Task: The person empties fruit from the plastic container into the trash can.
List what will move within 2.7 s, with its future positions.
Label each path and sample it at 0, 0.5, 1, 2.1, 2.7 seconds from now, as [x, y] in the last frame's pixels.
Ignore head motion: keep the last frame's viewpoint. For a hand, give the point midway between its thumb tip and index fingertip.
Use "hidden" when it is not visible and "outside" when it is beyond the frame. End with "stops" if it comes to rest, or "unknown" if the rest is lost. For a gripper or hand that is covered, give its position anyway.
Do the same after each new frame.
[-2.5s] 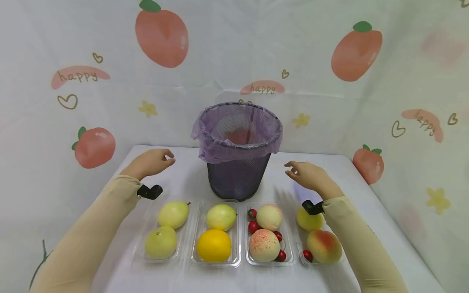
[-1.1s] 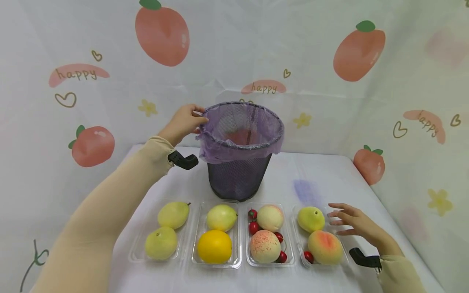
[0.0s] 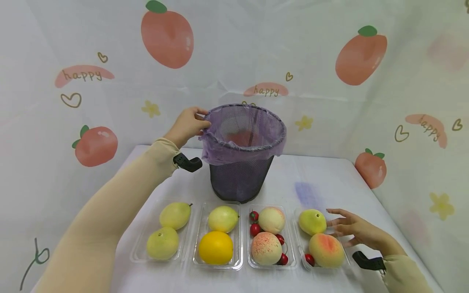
clear plastic container: [321, 239] [322, 240] [323, 229] [298, 105] [264, 102]
yellow-green pear: [312, 221] [312, 222] [316, 210] [297, 88] [259, 90]
orange-red peach: [326, 250] [326, 251] [328, 238] [302, 113] [268, 115]
red cherry: [309, 260] [309, 259] [309, 244] [278, 122] [254, 127]
right hand: [330, 221] [333, 226] [338, 218] [320, 93] [283, 83]

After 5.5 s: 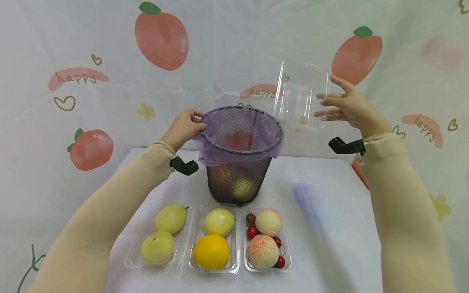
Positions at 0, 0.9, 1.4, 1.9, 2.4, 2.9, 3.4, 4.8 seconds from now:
clear plastic container: [301, 95] [301, 152] [288, 175] [285, 180] stops
right hand: [325, 86] [320, 151] [303, 168] [301, 171] [301, 172] [302, 172] [312, 157] [289, 205]

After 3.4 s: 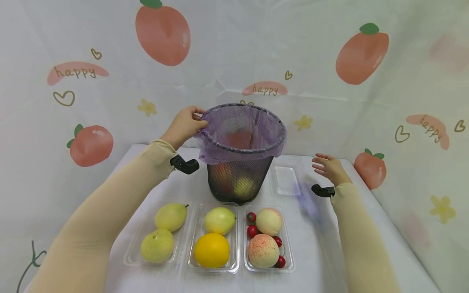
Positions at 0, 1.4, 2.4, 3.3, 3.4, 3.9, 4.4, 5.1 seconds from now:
clear plastic container: [268, 239] [268, 239] [268, 239] [269, 239] [269, 239] [272, 240] [288, 219] [321, 181]
pale cream peach: [269, 221] [269, 221] [269, 221] [270, 221] [270, 221] [272, 221] [289, 202] [320, 162]
red-speckled peach: [263, 251] [263, 251] [263, 251] [264, 251] [264, 251] [266, 251] [283, 233] [316, 192]
small red fruit with green top: [251, 217] [251, 217] [251, 217] [251, 217] [252, 217] [254, 216] [269, 196] [297, 157]
small red fruit: [252, 232] [252, 232] [252, 232] [253, 231] [252, 231] [254, 231] [270, 211] [298, 172]
red cherry: [278, 242] [278, 242] [278, 242] [278, 242] [278, 242] [281, 242] [298, 222] hidden
red cherry: [281, 262] [281, 262] [281, 262] [281, 262] [281, 262] [284, 263] [301, 244] [335, 206]
right hand: [315, 157] [291, 205] [281, 223] [280, 224] [281, 225] [284, 223] [302, 203] [338, 166]

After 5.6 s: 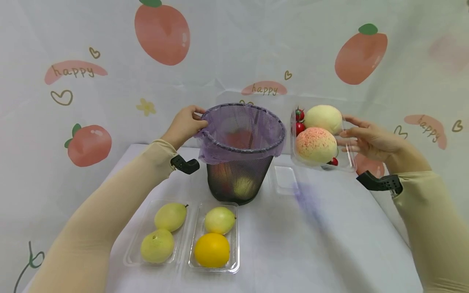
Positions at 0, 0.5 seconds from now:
clear plastic container: [321, 138] [285, 101]
pale cream peach: [323, 119] [293, 88]
red-speckled peach: [316, 146] [278, 112]
small red fruit with green top: [299, 115] [271, 84]
small red fruit: [300, 129] [268, 96]
red cherry: [333, 162] [296, 127]
right hand: [341, 125] [306, 91]

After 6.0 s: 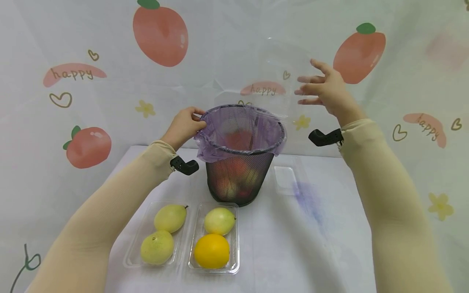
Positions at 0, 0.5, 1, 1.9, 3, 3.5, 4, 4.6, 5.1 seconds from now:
clear plastic container: [284, 76] [316, 87] [332, 123] [335, 167] [324, 185] [322, 186] stops
right hand: [304, 70] [339, 77] [353, 110] [346, 156] [341, 175] [340, 176] [342, 177] [343, 178] [347, 172]

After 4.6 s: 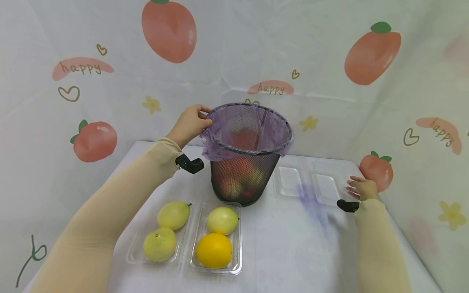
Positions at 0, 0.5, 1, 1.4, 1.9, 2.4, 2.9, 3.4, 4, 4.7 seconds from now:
right hand: [351, 181] [355, 175] [357, 159] [345, 152] [309, 163] [269, 193] [246, 217] [238, 223] [235, 224] [233, 225]

